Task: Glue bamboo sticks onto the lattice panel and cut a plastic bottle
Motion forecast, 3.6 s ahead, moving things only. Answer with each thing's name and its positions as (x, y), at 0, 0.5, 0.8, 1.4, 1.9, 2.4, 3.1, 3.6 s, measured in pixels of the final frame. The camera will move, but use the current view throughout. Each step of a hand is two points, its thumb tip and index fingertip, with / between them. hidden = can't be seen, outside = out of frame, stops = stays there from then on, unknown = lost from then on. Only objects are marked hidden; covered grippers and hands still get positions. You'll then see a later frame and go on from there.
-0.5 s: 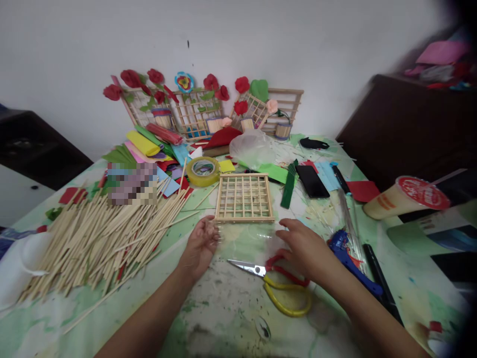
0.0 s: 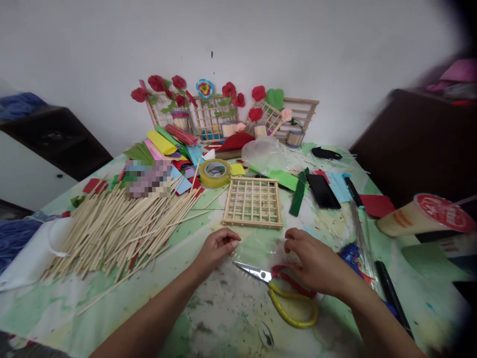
square bamboo lattice panel: (253, 202) (252, 202) (252, 201) (270, 189) (303, 168) (280, 181) (279, 180) (263, 197)
left hand: (239, 241)/(239, 240) (227, 218)/(223, 212) (230, 213)/(226, 204) (234, 190)/(231, 178) (248, 206)/(244, 196) (248, 207)/(246, 206) (250, 209)/(248, 201) (248, 211)/(252, 207)
right hand: (295, 262)/(292, 262) (276, 213)/(279, 212) (276, 221)/(277, 219) (294, 202)/(289, 208) (322, 207)/(312, 210) (304, 213)/(298, 216) (305, 210)/(298, 213) (331, 207)/(304, 205)

